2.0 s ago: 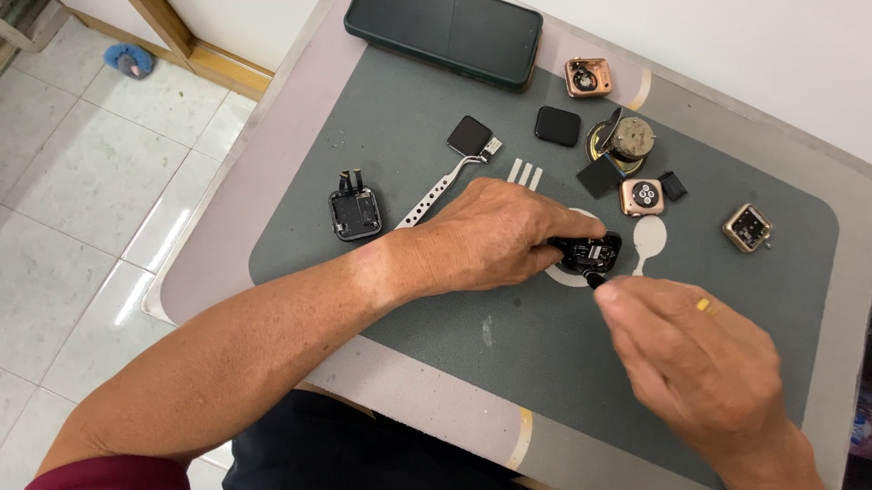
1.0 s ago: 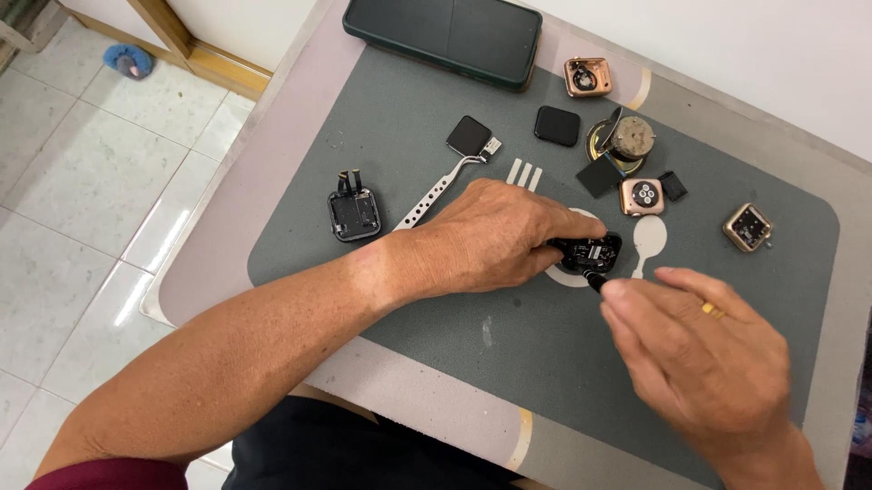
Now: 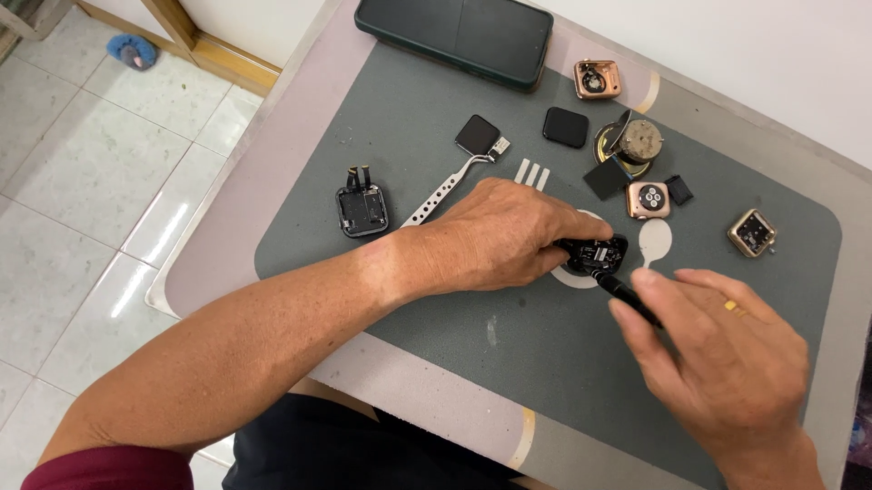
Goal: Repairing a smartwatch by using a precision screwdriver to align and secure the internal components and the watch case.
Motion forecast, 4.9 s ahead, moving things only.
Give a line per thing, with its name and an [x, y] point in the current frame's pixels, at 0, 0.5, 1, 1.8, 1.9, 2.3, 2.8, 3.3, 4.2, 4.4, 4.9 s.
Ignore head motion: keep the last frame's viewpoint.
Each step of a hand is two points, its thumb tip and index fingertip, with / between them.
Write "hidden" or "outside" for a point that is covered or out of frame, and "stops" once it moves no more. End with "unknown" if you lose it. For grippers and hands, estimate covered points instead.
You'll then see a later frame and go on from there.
black precision screwdriver: [628, 297] [617, 291] [606, 284] [602, 282] [597, 282] [602, 283] [612, 287] [601, 282] stops
right hand: [617, 299]/[641, 278] [626, 297]/[633, 283] [623, 302]/[622, 287] [621, 306]/[616, 291] [617, 308]/[611, 300] [625, 302]/[621, 295] [626, 295]/[629, 285] [625, 305]/[615, 290] [621, 303]/[618, 289] [617, 310]/[611, 303] [625, 299]/[626, 291]

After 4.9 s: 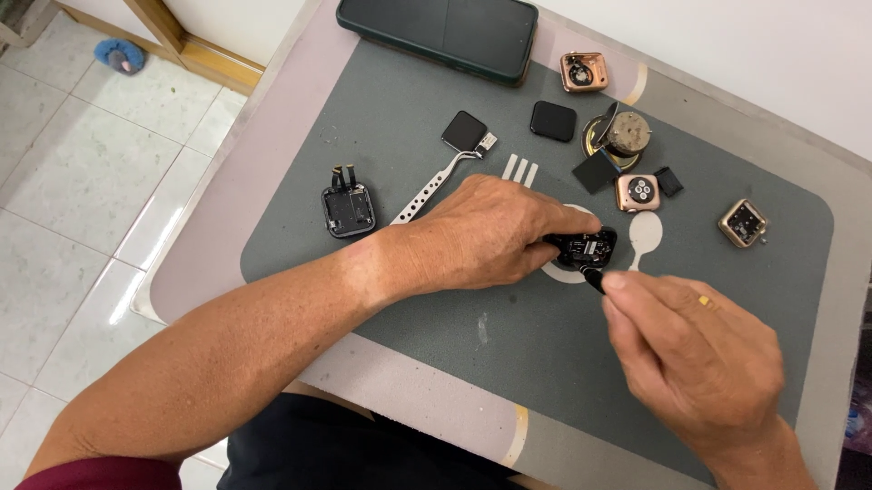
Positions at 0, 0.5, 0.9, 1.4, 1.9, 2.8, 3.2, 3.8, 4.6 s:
right hand: [615, 292]/[614, 284] [606, 310]/[591, 293] [611, 308]/[591, 290] [607, 287]/[616, 280] [613, 305]/[598, 286] [611, 301]/[595, 291] [612, 308]/[590, 299] [607, 297]/[604, 290] [615, 288]/[616, 278]

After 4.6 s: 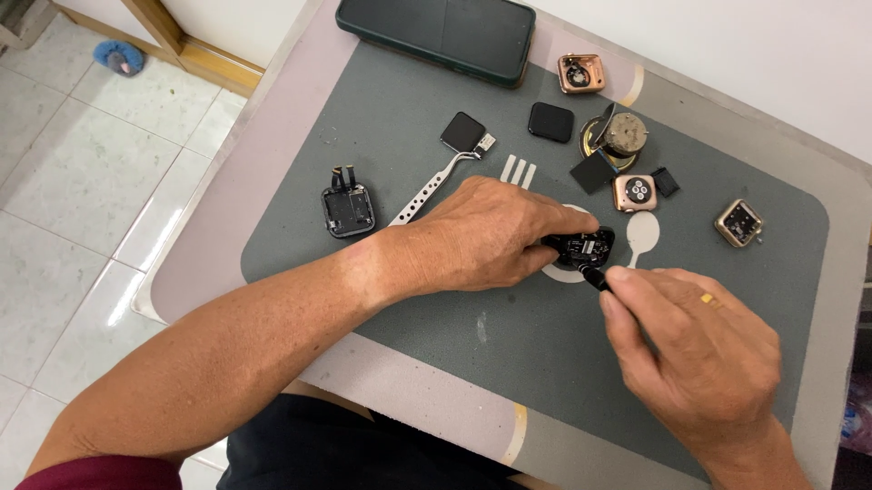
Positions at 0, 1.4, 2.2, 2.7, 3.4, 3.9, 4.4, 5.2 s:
black precision screwdriver: [597, 279] [619, 291] [591, 276] [596, 275] [601, 273] [613, 289] [615, 289] [594, 278]
right hand: [613, 286]/[614, 276] [620, 285]/[632, 272] [613, 294]/[603, 278] [597, 298]/[602, 289] [606, 290]/[618, 273] [608, 289]/[621, 275] [615, 282]/[625, 271] [622, 286]/[614, 277]

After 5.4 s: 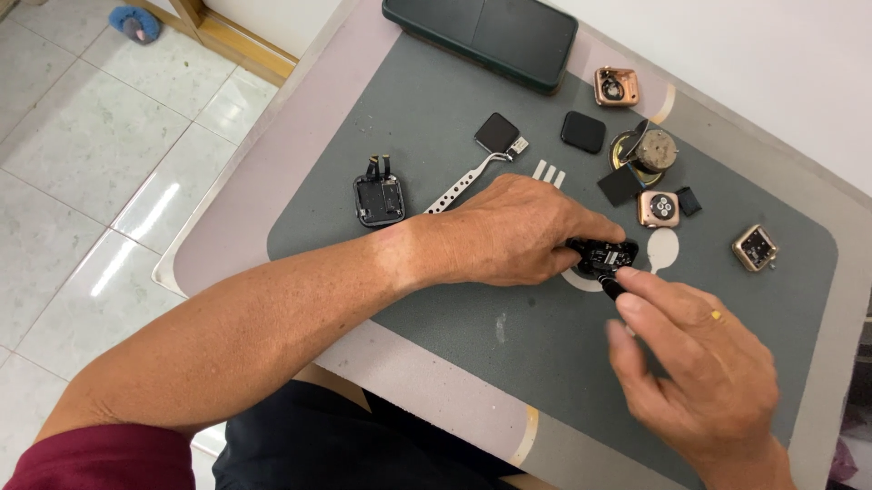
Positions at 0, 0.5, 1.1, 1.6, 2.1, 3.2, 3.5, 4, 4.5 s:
black precision screwdriver: [613, 289] [623, 295] [641, 304] [631, 296] [634, 301] [618, 290] [614, 289] [646, 305] [652, 305]
right hand: [615, 312]/[627, 303] [615, 309]/[640, 287] [645, 293]/[653, 287] [648, 292]/[643, 287] [639, 297]/[645, 289] [631, 303]/[637, 291] [638, 310]/[635, 294] [637, 297]/[659, 283] [641, 288]/[666, 283]

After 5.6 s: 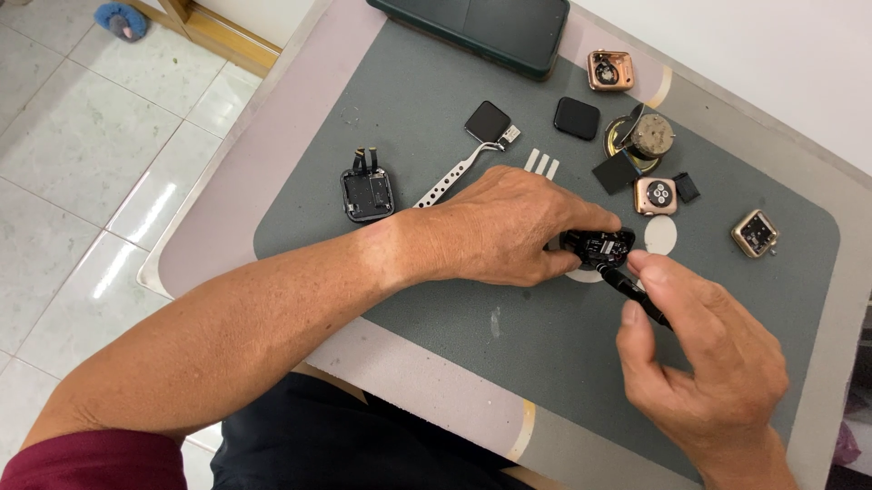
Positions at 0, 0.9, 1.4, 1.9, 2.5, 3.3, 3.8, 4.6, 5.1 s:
black precision screwdriver: [635, 294] [606, 277] [624, 287] [607, 276] [601, 274] [632, 288] [658, 290] hidden hidden
open black smartwatch body: [605, 246] [604, 246] [605, 246] [604, 247] [606, 247] [604, 246] [604, 244] [586, 241] [597, 242]
left hand: [568, 254]/[622, 230] [569, 254]/[621, 227] [569, 255]/[618, 227] [570, 263]/[619, 224] [569, 277]/[615, 225] [566, 248]/[617, 224] [575, 237]/[617, 219] [581, 258]/[615, 210] [584, 262]/[625, 206]
right hand: [638, 296]/[649, 277] [627, 295]/[626, 289] [636, 286]/[643, 276] [630, 289]/[621, 294] [617, 300]/[618, 295] [636, 285]/[650, 272] [654, 288]/[678, 254] [657, 255]/[641, 222] [647, 264]/[653, 240]

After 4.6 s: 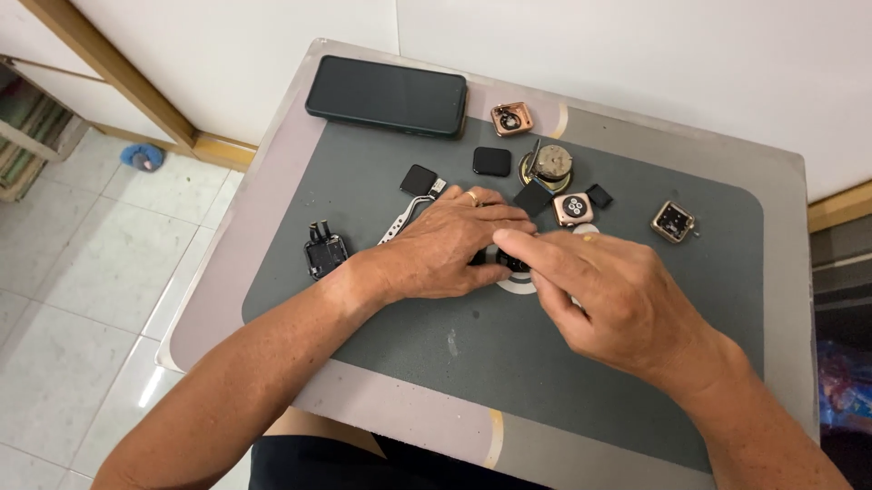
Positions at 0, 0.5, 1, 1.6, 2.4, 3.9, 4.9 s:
black precision screwdriver: hidden hidden [527, 263] hidden hidden [516, 284] [513, 285]
open black smartwatch body: [514, 259] [523, 258] [523, 254] [528, 254] [531, 265] stops
left hand: [512, 273]/[532, 228] [515, 276]/[539, 223] [511, 266]/[544, 224] [517, 245]/[542, 234] [522, 252]/[545, 247] stops
right hand: [543, 258]/[507, 236] [541, 266]/[524, 247] [534, 292]/[528, 253] [544, 285]/[521, 269] [528, 296]/[517, 283] stops

